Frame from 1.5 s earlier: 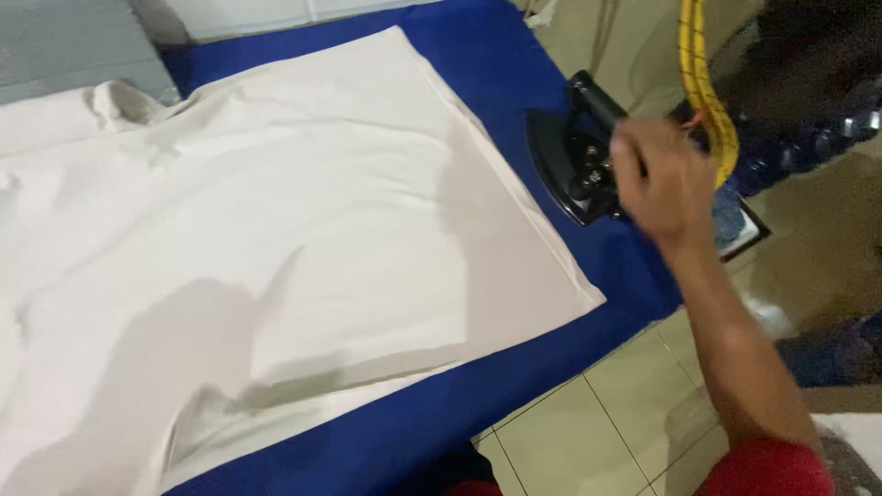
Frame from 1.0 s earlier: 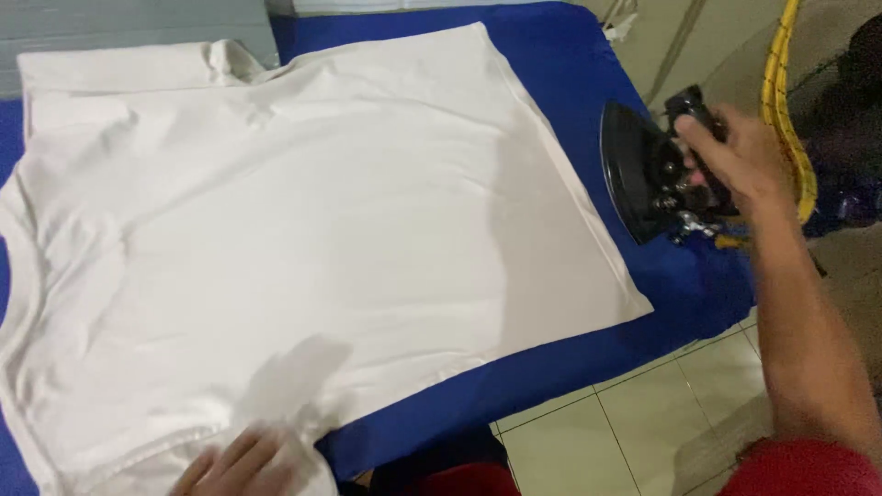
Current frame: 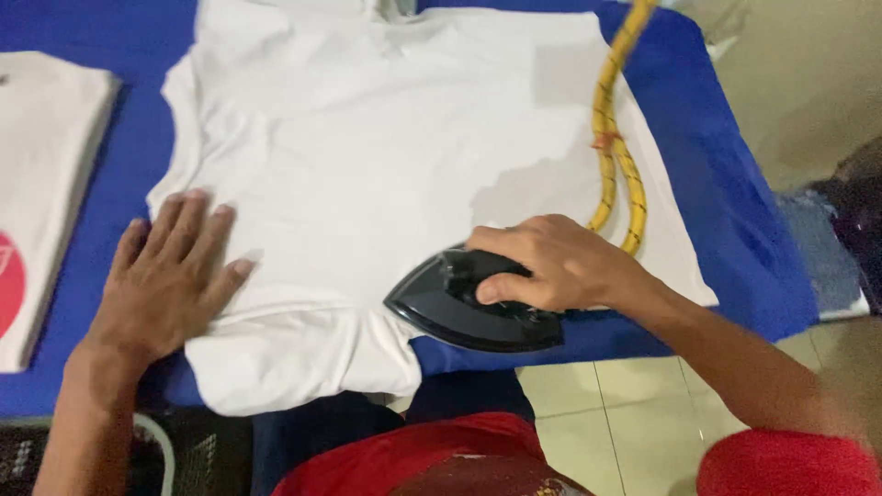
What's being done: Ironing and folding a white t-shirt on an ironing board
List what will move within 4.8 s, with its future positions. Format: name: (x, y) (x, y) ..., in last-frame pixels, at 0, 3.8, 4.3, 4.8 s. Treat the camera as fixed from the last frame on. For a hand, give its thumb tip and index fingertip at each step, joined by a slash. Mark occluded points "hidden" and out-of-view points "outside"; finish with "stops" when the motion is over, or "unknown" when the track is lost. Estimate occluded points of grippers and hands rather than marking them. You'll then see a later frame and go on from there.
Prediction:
plain white t-shirt: (393, 179) (393, 179) (426, 160) (444, 154)
black steam iron with yellow hose: (475, 300) (760, 199) stops
right hand: (479, 292)/(480, 266) (644, 253)/(662, 202) (706, 291)/(712, 290) (707, 299)/(724, 315)

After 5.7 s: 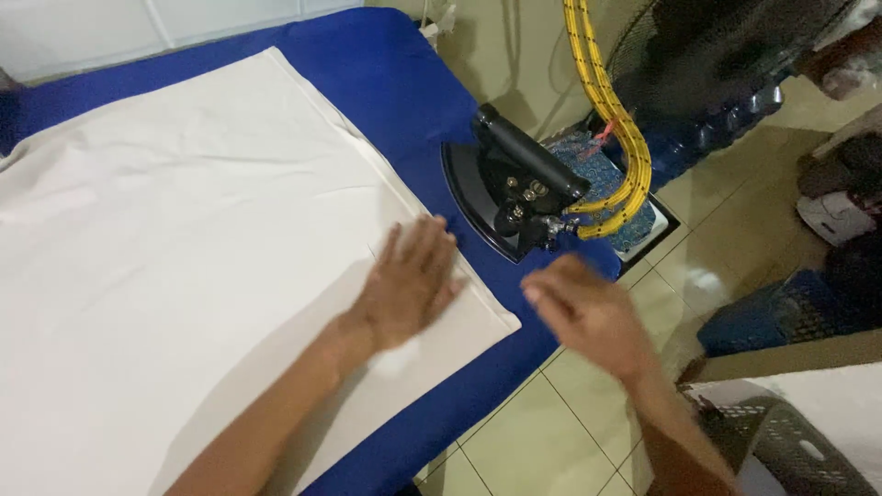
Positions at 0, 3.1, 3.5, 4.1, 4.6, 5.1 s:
plain white t-shirt: (172, 276) (172, 276) (146, 325) (140, 402) (130, 383) (135, 392)
right hand: (531, 287)/(524, 287) (499, 152)/(521, 132) (516, 321)/(505, 316) (522, 307)/(514, 305) (303, 154)/(304, 122) (455, 105)/(457, 74)

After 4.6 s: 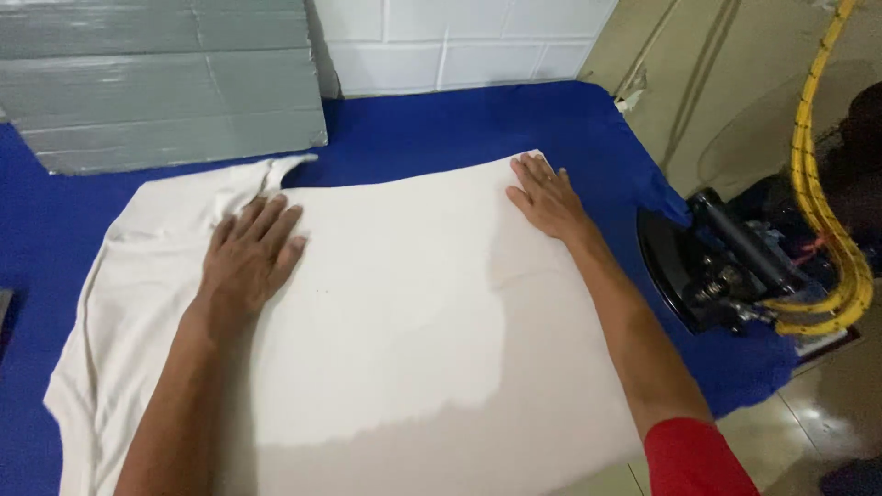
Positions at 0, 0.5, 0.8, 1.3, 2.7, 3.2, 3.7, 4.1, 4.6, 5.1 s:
plain white t-shirt: (351, 331) (374, 338) (368, 356) (346, 392) stops
black steam iron with yellow hose: (706, 265) (706, 265) (705, 260) (689, 255) (139, 406) (116, 393) (129, 334) (113, 397) (168, 450) (156, 444)
left hand: (301, 240)/(298, 215) (137, 266)/(132, 234) (98, 273)/(91, 279) (161, 328)/(137, 285) outside outside outside outside outside outside
right hand: (509, 187)/(512, 162) (674, 176)/(680, 151) (718, 215)/(741, 220) (698, 192)/(704, 208) (60, 375)/(137, 335) (7, 355)/(114, 319) (44, 285)/(135, 270) (4, 359)/(110, 330) (69, 439)/(159, 380) (41, 446)/(133, 383)

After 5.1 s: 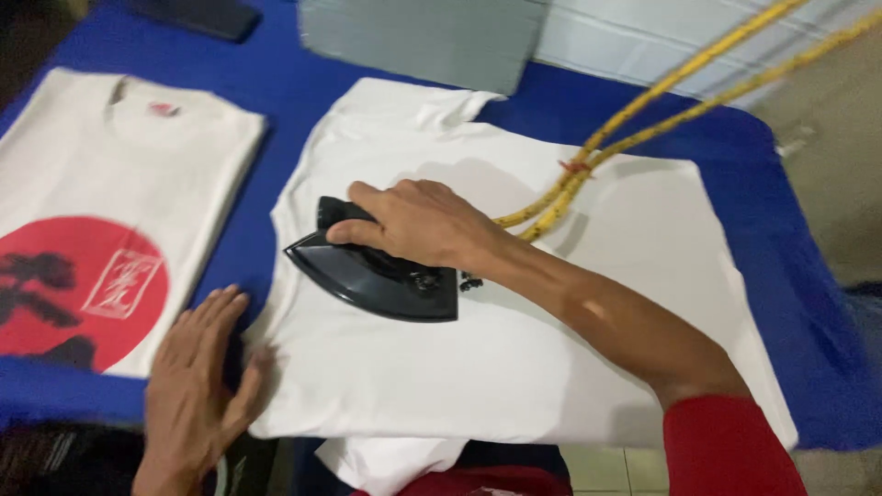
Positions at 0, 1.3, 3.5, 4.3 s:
black steam iron with yellow hose: (379, 269) (721, 238) (826, 278) (826, 278)
left hand: (265, 356)/(245, 298) (287, 293)/(292, 243) (351, 213)/(353, 188) unknown
right hand: (334, 230)/(375, 217) (727, 179)/(744, 195) (659, 181)/(660, 171) (665, 233)/(684, 195)

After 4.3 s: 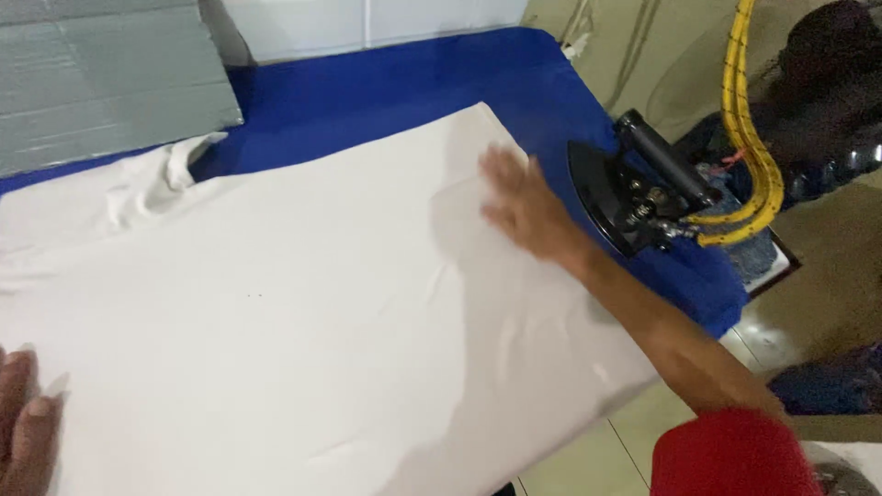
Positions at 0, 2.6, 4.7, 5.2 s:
plain white t-shirt: (296, 324) (323, 431) (194, 129) (292, 322)
right hand: (487, 200)/(487, 154) (700, 402)/(678, 385) (609, 73)/(598, 62) (615, 260)/(608, 251)

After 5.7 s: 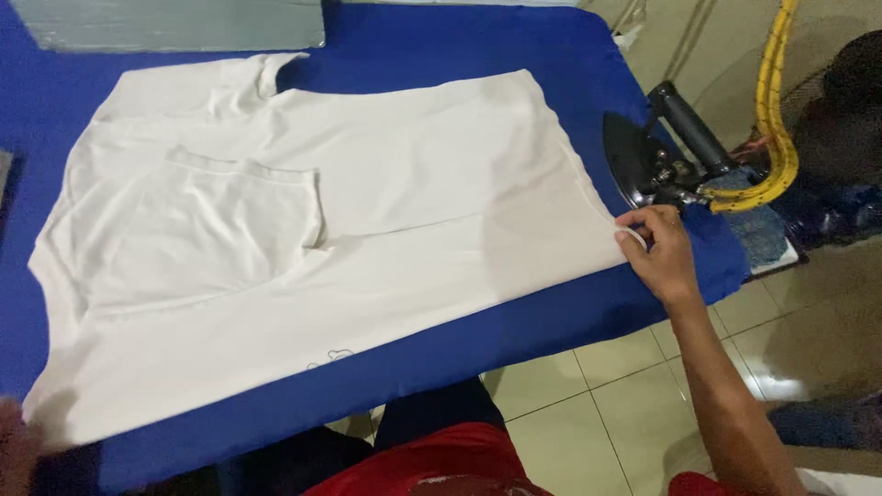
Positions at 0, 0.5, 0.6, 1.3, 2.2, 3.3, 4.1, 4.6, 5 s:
plain white t-shirt: (324, 220) (303, 236) (320, 231) (249, 254) (303, 241) (276, 225) (310, 221) (312, 220) (322, 219)
left hand: (82, 396)/(38, 409) outside outside (82, 416)/(47, 380) (198, 377)/(176, 315) (124, 339)/(129, 297) (225, 323)/(214, 266) (229, 325)/(218, 267) (295, 310)/(298, 247)
right hand: (621, 235)/(622, 223) (625, 242)/(627, 229) (631, 238)/(632, 224) (577, 199)/(574, 188) (310, 177)/(325, 178) (310, 309)/(298, 297) (306, 245)/(309, 239) (340, 261)/(336, 252) (422, 252)/(401, 224)

